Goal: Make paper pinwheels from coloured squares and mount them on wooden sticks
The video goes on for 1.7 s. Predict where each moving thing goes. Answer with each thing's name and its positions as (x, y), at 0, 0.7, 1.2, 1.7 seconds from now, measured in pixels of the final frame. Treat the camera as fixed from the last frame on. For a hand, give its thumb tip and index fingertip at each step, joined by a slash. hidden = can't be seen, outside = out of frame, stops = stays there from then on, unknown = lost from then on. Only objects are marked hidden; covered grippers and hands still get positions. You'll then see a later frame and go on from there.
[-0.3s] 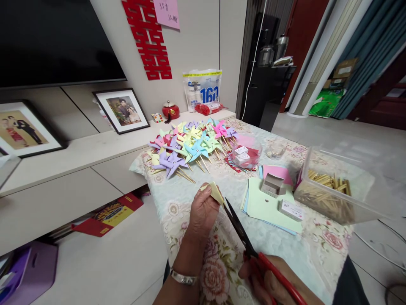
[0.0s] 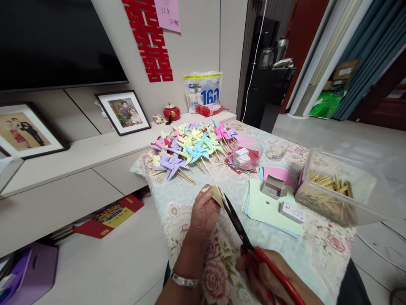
yellow paper square: (216, 196) (216, 195) (227, 191) (238, 203)
left hand: (213, 189)/(211, 192) (213, 188)/(211, 191) (229, 192)/(228, 190) (224, 187)/(230, 187)

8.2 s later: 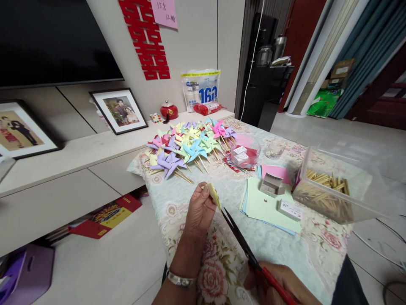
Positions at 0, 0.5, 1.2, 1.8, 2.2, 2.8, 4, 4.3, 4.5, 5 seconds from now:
red-handled scissors: hidden hidden (242, 244) (218, 199) (196, 198) (190, 199) stops
yellow paper square: (214, 196) (216, 197) (215, 197) (202, 197) (208, 220) (229, 197) (232, 196) (232, 196) stops
left hand: (211, 188)/(204, 186) (213, 189)/(207, 187) (212, 189)/(206, 186) (200, 194)/(195, 193) (199, 202)/(197, 206) (224, 193)/(218, 190) (238, 202)/(232, 185) (236, 202)/(232, 186) (233, 199)/(230, 188) (228, 192)/(225, 195)

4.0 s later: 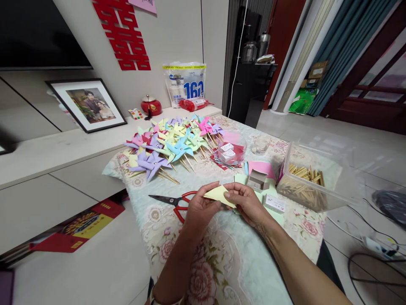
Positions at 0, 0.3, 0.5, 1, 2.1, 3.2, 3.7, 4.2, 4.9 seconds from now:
yellow paper square: (219, 195) (218, 195) (217, 196) (215, 196) (220, 207) (219, 204) (220, 203) (219, 200) (213, 192)
left hand: (224, 201)/(218, 184) (223, 201)/(218, 185) (220, 198)/(217, 187) (215, 192)/(212, 194) (213, 191)/(218, 193) (217, 194)/(208, 194) (213, 190)/(211, 190) (222, 197)/(220, 188) (215, 191)/(209, 184)
right hand: (223, 194)/(220, 190) (223, 195)/(219, 191) (222, 196)/(217, 192) (228, 186)/(221, 189) (222, 201)/(219, 192) (238, 185)/(224, 186) (226, 197)/(224, 185) (227, 195)/(226, 184) (225, 192)/(227, 173)

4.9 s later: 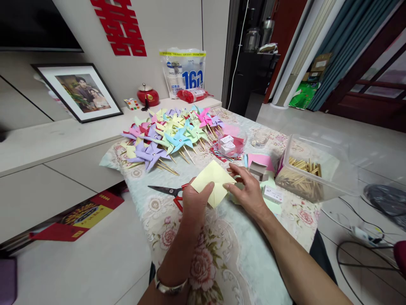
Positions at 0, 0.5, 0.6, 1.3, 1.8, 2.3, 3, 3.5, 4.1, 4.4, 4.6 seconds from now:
yellow paper square: (213, 183) (215, 174) (213, 173) (215, 172) (217, 174) (219, 176) (220, 177) (220, 177) (227, 190) stops
left hand: (215, 182)/(209, 176) (220, 173)/(213, 166) (219, 173)/(212, 167) (221, 175)/(217, 168) (221, 176)/(218, 172) (222, 178)/(220, 174) (224, 181)/(222, 178) (225, 182)/(220, 178) (227, 190)/(220, 180) (227, 191)/(220, 177) (228, 187)/(219, 175)
right hand: (225, 184)/(228, 165) (229, 182)/(223, 182) (228, 184)/(221, 185) (223, 189)/(220, 192) (226, 185)/(225, 188) (226, 186)/(228, 192) (228, 185)/(229, 191) (228, 184)/(229, 190) (233, 183)/(233, 163) (229, 191)/(229, 165) (230, 188)/(231, 163)

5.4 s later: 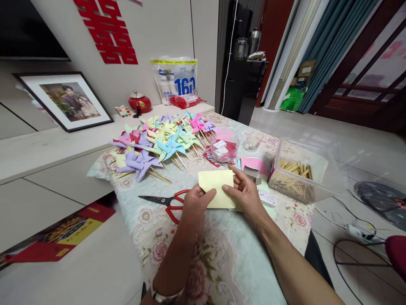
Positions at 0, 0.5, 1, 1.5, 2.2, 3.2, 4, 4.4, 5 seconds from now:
yellow paper square: (217, 188) (207, 183) (209, 184) (211, 185) (212, 187) (213, 189) (224, 202) (224, 204) (225, 194)
left hand: (219, 189)/(216, 182) (210, 185)/(207, 179) (212, 187)/(210, 180) (216, 190)/(214, 183) (219, 193)/(217, 184) (221, 194)/(220, 188) (225, 206)/(228, 200) (225, 211)/(229, 203) (214, 188)/(218, 189)
right hand: (223, 186)/(228, 166) (222, 191)/(216, 188) (219, 194)/(215, 196) (219, 193)/(219, 196) (220, 193)/(220, 198) (220, 195)/(221, 199) (226, 198)/(220, 175) (226, 208)/(216, 179) (225, 196)/(225, 168)

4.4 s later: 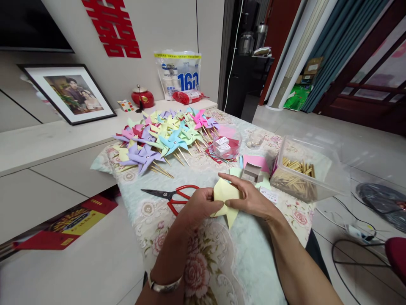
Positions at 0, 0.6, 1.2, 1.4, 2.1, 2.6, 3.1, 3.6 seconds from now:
yellow paper square: (226, 200) (227, 189) (223, 185) (221, 185) (210, 183) (210, 184) (213, 186) (213, 186)
left hand: (226, 206)/(230, 199) (216, 183)/(220, 185) (226, 186)/(223, 181) (224, 186)/(221, 182) (212, 181)/(213, 176) (215, 184)/(215, 179) (218, 186)/(217, 180) (220, 189)/(218, 184)
right hand: (228, 203)/(218, 174) (227, 191)/(227, 164) (223, 184)/(228, 165) (223, 185)/(223, 171) (225, 187)/(220, 185) (221, 190)/(215, 189) (220, 192)/(220, 194) (222, 190)/(222, 193)

